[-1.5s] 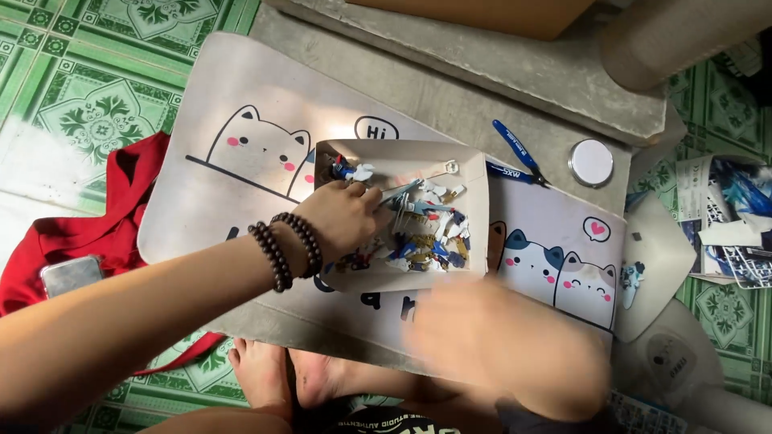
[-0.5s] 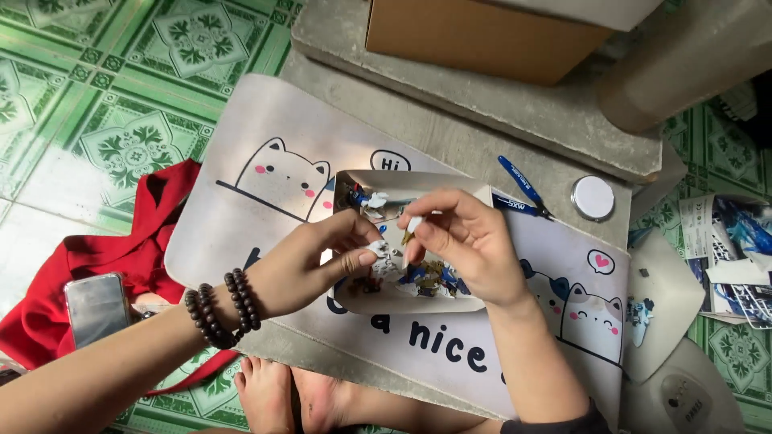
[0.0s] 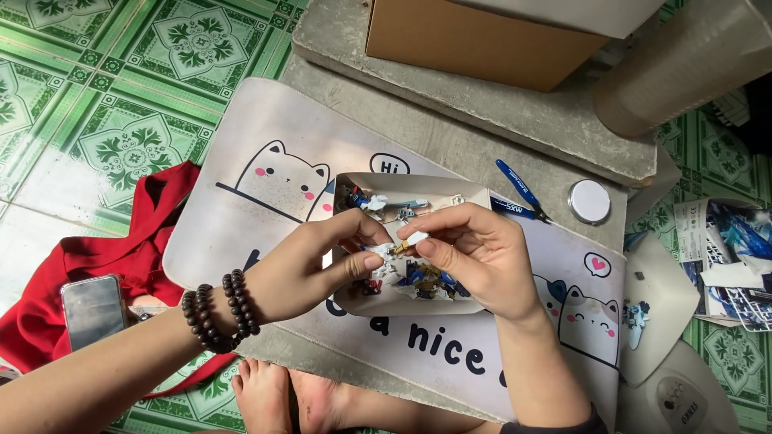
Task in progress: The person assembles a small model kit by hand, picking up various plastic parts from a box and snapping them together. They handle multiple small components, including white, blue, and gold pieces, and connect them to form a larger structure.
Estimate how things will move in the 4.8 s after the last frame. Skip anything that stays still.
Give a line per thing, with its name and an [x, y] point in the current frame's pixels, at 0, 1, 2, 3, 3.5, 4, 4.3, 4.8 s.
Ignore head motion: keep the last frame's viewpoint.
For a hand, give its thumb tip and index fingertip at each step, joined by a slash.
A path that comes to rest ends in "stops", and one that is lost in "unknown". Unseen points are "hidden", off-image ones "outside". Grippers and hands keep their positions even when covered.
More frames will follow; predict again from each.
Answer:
white cardboard parts tray: [410, 244] [410, 244] [389, 240] [379, 232] stops
small white joint frame part: [379, 252] [352, 240] [335, 249] [348, 242] [341, 233] [341, 232] [340, 226] [349, 218]
gold and blue model part: hidden hidden hidden hidden hidden [414, 250] [395, 235] [385, 226]
small white part with gold tip: [410, 242] [413, 228] hidden [396, 231] hidden hidden hidden hidden
left hand: [383, 262]/[386, 250] [340, 247]/[353, 227] [322, 260]/[340, 236] [332, 258]/[350, 237] [340, 250]/[353, 215] [334, 235]/[349, 224] [335, 231]/[341, 219] [342, 233]/[345, 212]
right hand: [420, 244]/[417, 227] [416, 240]/[407, 220] [415, 250]/[409, 247] [409, 236]/[400, 222] [424, 262]/[421, 265] [416, 257]/[410, 246] [399, 251]/[401, 228] [387, 250]/[381, 212]

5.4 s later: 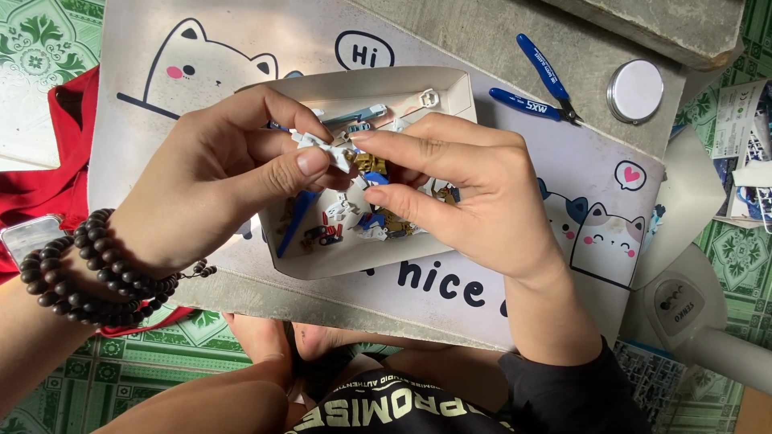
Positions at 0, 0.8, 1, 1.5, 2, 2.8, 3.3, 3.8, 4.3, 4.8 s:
small white joint frame part: [323, 148] [327, 150] [327, 146] [331, 145] [324, 141] [342, 155] [349, 155] [346, 154] [336, 157] [334, 158]
gold and blue model part: [372, 169] [373, 166] [371, 166] [375, 160] [365, 154] [375, 153] [375, 151] [369, 150] [356, 150] [350, 154]
left hand: [309, 169]/[316, 142] [318, 165]/[330, 154] [318, 164]/[323, 154] [325, 163]/[340, 143] [326, 163]/[335, 135] [344, 175]/[349, 158] [345, 175]/[361, 168] [340, 174]/[344, 183] [335, 175]/[318, 194] [332, 174]/[315, 190]
right hand: [370, 202]/[359, 147] [372, 197]/[361, 141] [370, 198]/[356, 141] [373, 176]/[366, 127] [371, 164]/[359, 120] [377, 161]/[382, 124] [380, 161]/[378, 125] [378, 164]/[371, 124] [368, 160]/[351, 126] [362, 166]/[342, 130]

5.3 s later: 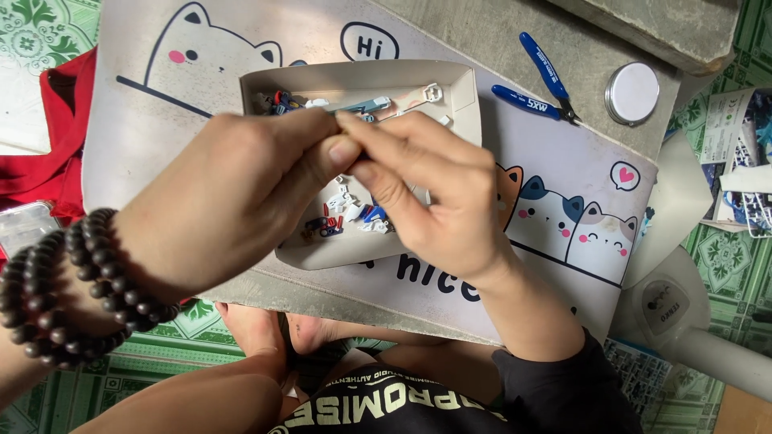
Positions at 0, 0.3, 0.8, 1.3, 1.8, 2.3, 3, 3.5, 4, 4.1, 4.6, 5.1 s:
small white joint frame part: [337, 127] [334, 106] [318, 118] [324, 142] [336, 193] [344, 200] [289, 200] [279, 201] [258, 185] [260, 185] [247, 177] [247, 177]
gold and blue model part: [369, 129] [374, 116] [344, 158] [343, 166] [365, 199] [378, 211] [373, 200] [389, 170] [369, 168] hidden hidden hidden
left hand: [348, 150]/[332, 180] [323, 127]/[331, 92] [315, 115]/[311, 95] [327, 133]/[317, 124] [326, 202]/[324, 186] [309, 208]/[325, 195] [289, 224]/[300, 199] [255, 204]/[256, 182] [235, 187]/[240, 174] [242, 185]/[240, 173] [235, 188]/[245, 170] [233, 187]/[244, 168]
right hand: [356, 166]/[343, 118] [374, 142]/[370, 76] [362, 174]/[322, 121] [358, 178]/[331, 139] [358, 213]/[356, 185] [374, 217]/[373, 199] [383, 198]/[372, 186] [425, 161]/[405, 142] [395, 189]/[373, 176] [369, 186]/[340, 174] [360, 184]/[343, 180] [380, 191]/[365, 190]

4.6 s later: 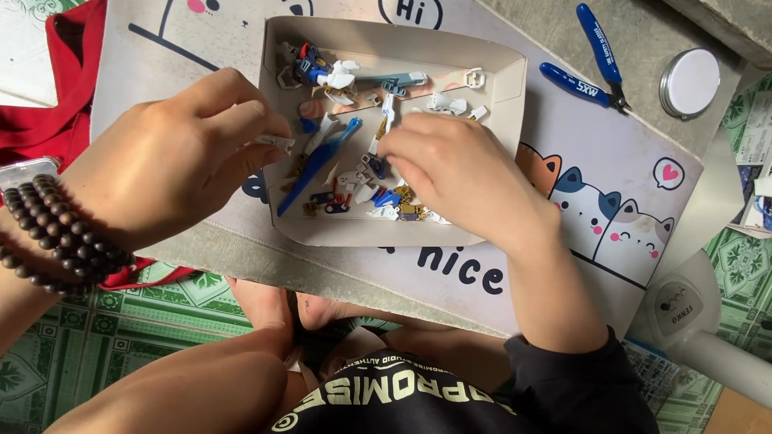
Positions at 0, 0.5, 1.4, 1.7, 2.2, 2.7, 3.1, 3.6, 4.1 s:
gray-blue model wing blade: [393, 80] [393, 80] [393, 80] [393, 80] [393, 80] [393, 80] [393, 80] [393, 80] [436, 40]
right hand: [397, 161]/[378, 155] [418, 170]/[400, 168] [409, 153]/[410, 136] [463, 144]/[456, 116] [473, 141]/[455, 120] [491, 127]/[459, 106] [499, 127]/[484, 119] [512, 92]/[479, 64] [435, 119]/[395, 85]

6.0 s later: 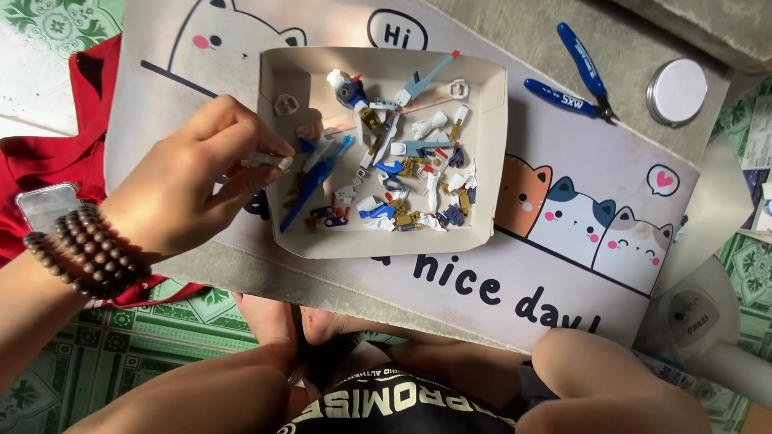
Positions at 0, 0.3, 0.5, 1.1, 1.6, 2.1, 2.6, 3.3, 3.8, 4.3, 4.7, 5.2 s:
small white joint frame part: [269, 160] [278, 143] [296, 155] [296, 161] hidden hidden hidden hidden hidden hidden hidden hidden
white leg armor piece: hidden hidden hidden [372, 146] [401, 118] [373, 127] [361, 155] [396, 118] [403, 134] [410, 153] [384, 174] [389, 188]
small white armor cover: hidden hidden hidden hidden hidden hidden hidden hidden hidden [313, 161] [347, 140] [397, 167]
long white part with red tip: [433, 188] [433, 188] [433, 188] hidden hidden [369, 181] [366, 181] hidden hidden hidden hidden hidden
left hand: [262, 179]/[274, 160] [273, 164]/[286, 136] [295, 176]/[289, 141] [291, 172]/[298, 147] [307, 163]/[318, 122] [322, 185]/[323, 170] [316, 190]/[321, 159] [287, 154]/[306, 136] [312, 176]/[317, 153] [312, 184]/[313, 146] [299, 177]/[309, 151] [323, 212]/[363, 182]

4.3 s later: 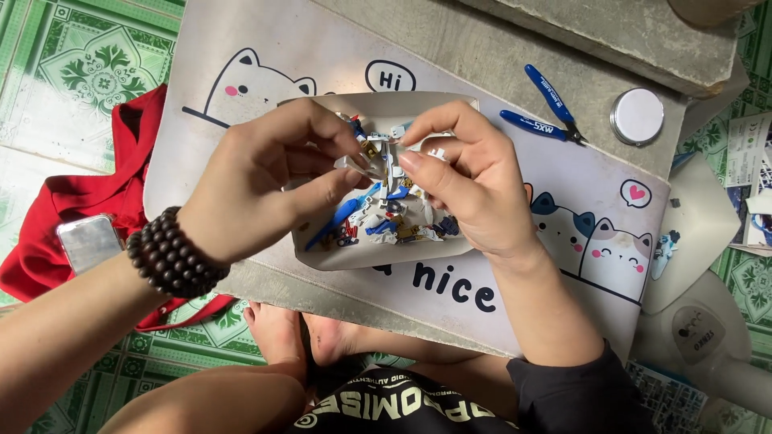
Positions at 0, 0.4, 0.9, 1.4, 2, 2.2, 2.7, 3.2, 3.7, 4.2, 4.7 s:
white leg armor piece: [425, 162] [405, 178] [409, 187] [404, 181] [408, 189] [409, 192] [416, 205] [409, 215] [406, 211] [403, 208] [400, 204]
small white armor cover: [353, 166] [384, 145] [418, 165] [416, 157] [423, 167] [421, 177] hidden hidden hidden hidden hidden
left hand: [351, 183]/[354, 155] [348, 173]/[359, 152] [364, 199]/[395, 174] [348, 202]/[393, 164] [372, 214]/[400, 177] [368, 215]/[401, 180] [388, 211]/[397, 190] [385, 226]/[389, 216] [380, 235]/[383, 225] [379, 225]/[373, 209] [376, 231]/[371, 202]
right hand: [408, 169]/[411, 150] [405, 202]/[393, 167] [407, 204]/[408, 168] [407, 197]/[421, 161] [402, 215]/[421, 129] [405, 208]/[414, 162] [413, 198]/[420, 177] [399, 221]/[399, 189] [399, 215]/[395, 190] [420, 208]/[399, 191] [397, 211]/[395, 178]

